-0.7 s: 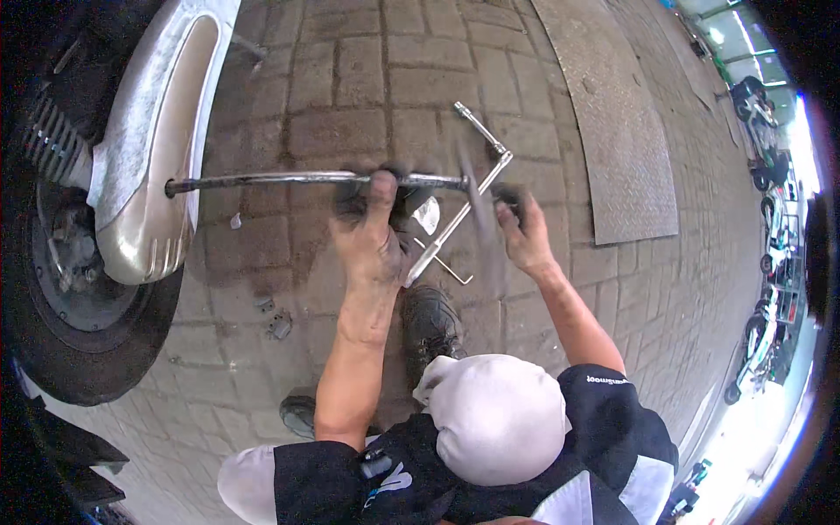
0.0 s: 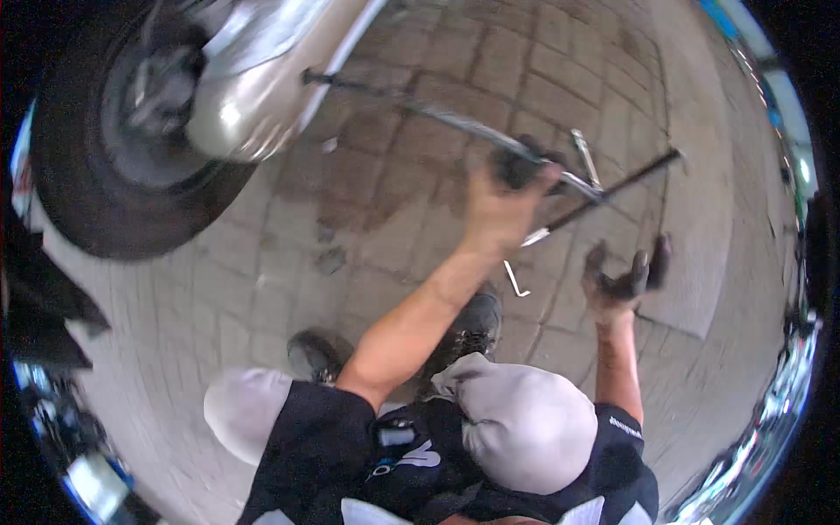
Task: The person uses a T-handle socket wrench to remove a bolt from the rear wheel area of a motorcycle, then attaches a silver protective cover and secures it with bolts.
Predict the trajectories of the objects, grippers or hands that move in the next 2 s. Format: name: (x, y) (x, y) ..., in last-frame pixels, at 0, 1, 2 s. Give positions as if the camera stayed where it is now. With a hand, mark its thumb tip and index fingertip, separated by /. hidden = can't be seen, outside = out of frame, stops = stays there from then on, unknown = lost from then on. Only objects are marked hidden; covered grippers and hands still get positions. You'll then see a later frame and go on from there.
long T-handle socket wrench: (472, 127) (492, 119) (562, 173)
small dark brake pad: (331, 260) (331, 260) (320, 232)
left hand: (550, 170)/(535, 163) (343, 266)/(317, 250) (332, 235)/(306, 219)
right hand: (601, 242)/(637, 236) (611, 159)/(579, 177) (517, 226)/(526, 198)

